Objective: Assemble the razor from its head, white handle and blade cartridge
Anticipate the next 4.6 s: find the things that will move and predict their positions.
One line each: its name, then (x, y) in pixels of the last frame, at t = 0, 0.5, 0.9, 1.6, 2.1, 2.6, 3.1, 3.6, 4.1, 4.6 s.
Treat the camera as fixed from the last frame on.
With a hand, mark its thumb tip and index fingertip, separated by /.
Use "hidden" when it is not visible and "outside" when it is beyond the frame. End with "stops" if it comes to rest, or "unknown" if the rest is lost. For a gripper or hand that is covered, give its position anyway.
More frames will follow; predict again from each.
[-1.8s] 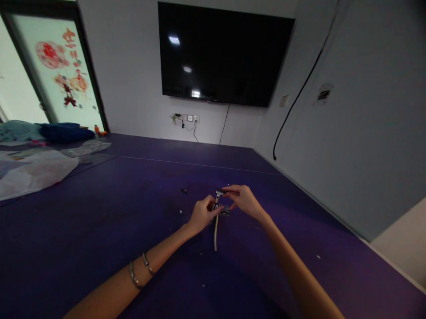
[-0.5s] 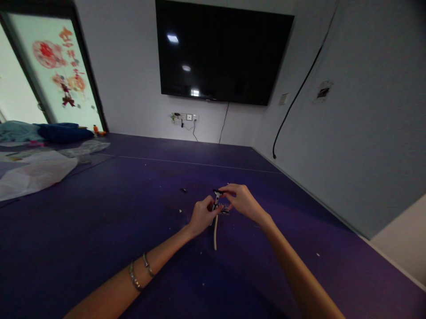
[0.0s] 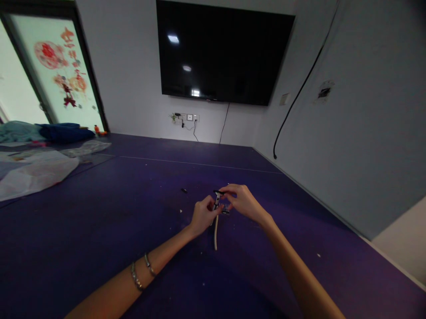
black and silver razor: (217, 201) (215, 200) (212, 194) (209, 194) (211, 213) (208, 218) stops
small dark blade cartridge: (184, 190) (184, 190) (184, 190) (184, 190) (184, 190) (184, 190) (184, 190) (183, 191) (184, 190) (205, 188)
left hand: (221, 205)/(213, 210) (222, 204)/(212, 206) (218, 198)/(212, 200) (215, 187)/(217, 191) (196, 194)/(194, 200) (189, 198)/(190, 204) (188, 199)/(189, 204) (185, 194)/(181, 186) (186, 192)/(183, 186) (205, 194)/(204, 185)
right hand: (226, 196)/(217, 194) (225, 193)/(217, 190) (223, 190)/(220, 179) (208, 204)/(209, 211) (211, 214)/(216, 221) (208, 222)/(211, 223) (207, 222)/(211, 223) (228, 204)/(233, 214) (233, 199)/(237, 208) (228, 193)/(225, 192)

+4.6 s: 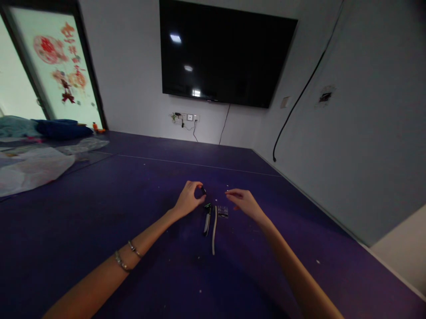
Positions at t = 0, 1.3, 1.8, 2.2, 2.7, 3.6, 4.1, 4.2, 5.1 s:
small dark blade cartridge: (204, 191) (217, 199) (215, 200) (214, 201) (226, 206) (225, 208) (224, 210) (224, 210) hidden
left hand: (204, 196)/(203, 187) (215, 205)/(213, 192) (212, 201)/(214, 202) (211, 200)/(213, 201) (220, 216)/(222, 200) (223, 219)/(225, 206) (224, 219)/(225, 210) (224, 219)/(225, 209) (225, 204)/(225, 199)
right hand: (227, 196)/(224, 194) (222, 196)/(219, 190) (219, 199)/(219, 198) (218, 203)/(217, 202) (232, 207)/(230, 207) (229, 210)/(225, 210) (230, 211)/(225, 212) (230, 211)/(224, 212) (235, 205)/(230, 204)

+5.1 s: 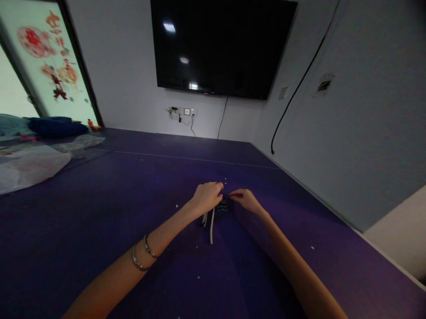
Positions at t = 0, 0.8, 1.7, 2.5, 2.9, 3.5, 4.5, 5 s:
black and silver razor: (204, 218) (206, 209) (224, 196) (271, 211) (269, 212) hidden (273, 217) (273, 217)
long white curved handle: (212, 222) (212, 222) (212, 222) (213, 220) (212, 220) (229, 211) (277, 215) (289, 221)
left hand: (221, 195)/(222, 191) (209, 216)/(204, 218) (223, 207)/(217, 206) (217, 218)/(210, 219) (213, 216)/(210, 219) (227, 208)/(223, 209) (244, 212)/(240, 213) (220, 209)/(219, 200)
right hand: (232, 197)/(228, 196) (230, 200)/(226, 199) (220, 198)/(222, 195) (270, 208)/(267, 211) (268, 211)/(266, 212) (249, 196)/(248, 192) (271, 202)/(267, 204) (278, 209)/(280, 212)

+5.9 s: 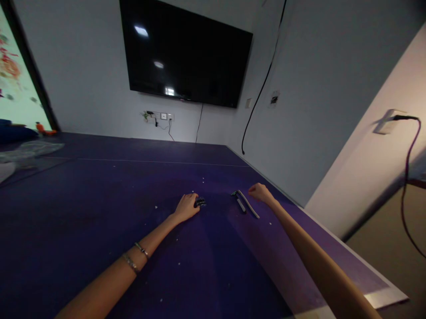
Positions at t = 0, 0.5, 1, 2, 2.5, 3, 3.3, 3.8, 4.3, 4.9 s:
clear tray of blade cartridges: (200, 202) (207, 205) (223, 206) (254, 201) stops
left hand: (198, 206)/(199, 199) (205, 210)/(206, 199) (217, 214)/(217, 198) (191, 208)/(193, 203) (191, 206)/(193, 202) (158, 205)/(157, 201) (153, 208)/(151, 202) stops
right hand: (250, 194)/(249, 194) (229, 203)/(226, 194) (225, 214)/(219, 201) (259, 206)/(250, 200) (239, 195)/(234, 191) (215, 206)/(211, 200) (216, 208)/(213, 203) (216, 209)/(213, 203) (217, 209)/(213, 203) (241, 196)/(236, 193)

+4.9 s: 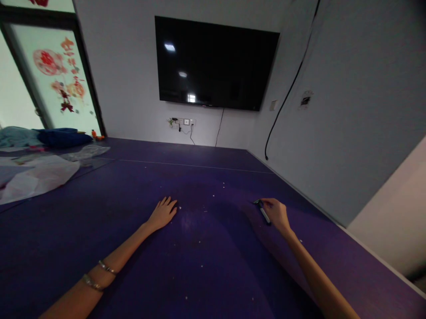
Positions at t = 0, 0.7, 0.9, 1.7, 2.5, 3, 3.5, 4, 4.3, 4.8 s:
black and silver razor: (263, 212) (263, 211) (262, 211) (244, 200) (219, 203) (201, 204) stops
long white curved handle: (273, 214) (273, 214) (273, 214) (273, 214) (273, 214) (273, 214) (267, 206) (272, 213) (272, 212) (233, 210)
left hand: (177, 208)/(176, 201) (176, 208)/(176, 201) (176, 208)/(176, 201) (220, 202)/(221, 205) (219, 199)/(216, 207) (202, 203)/(199, 207) (205, 203)/(197, 204) (203, 209)/(197, 211) stops
right hand: (265, 204)/(259, 201) (268, 218)/(266, 219) (268, 220)/(266, 221) (250, 208)/(246, 208) (227, 209)/(226, 208) (257, 212)/(256, 210) (270, 213)/(269, 212) (274, 216)/(278, 218) (274, 216)/(277, 221) (233, 212)/(235, 218)

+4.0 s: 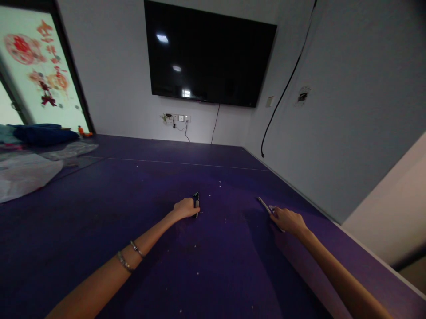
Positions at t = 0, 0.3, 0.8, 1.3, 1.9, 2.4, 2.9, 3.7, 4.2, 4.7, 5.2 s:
long white curved handle: (271, 214) (270, 212) (230, 212) (208, 208) stops
clear tray of blade cartridges: (277, 210) (277, 210) (277, 210) (277, 210) (277, 210) (277, 210) (277, 209) (246, 205) (217, 203) stops
left hand: (199, 209)/(193, 211) (198, 209)/(194, 211) (198, 209)/(194, 212) (199, 209)/(195, 210) (198, 205)/(194, 210) (192, 196)/(190, 202) (191, 197)/(189, 203) (191, 198)/(190, 205) (192, 199)/(191, 206) (192, 200)/(191, 206) (189, 196)/(188, 202)
right hand: (270, 214)/(275, 217) (271, 215)/(273, 219) (230, 212)/(232, 217) (207, 208)/(210, 210) (208, 204)/(212, 209) (268, 207)/(265, 202) (284, 215)/(274, 204) (249, 209)/(244, 200) (220, 207)/(217, 198) (219, 208)/(215, 199) (226, 204)/(223, 196)

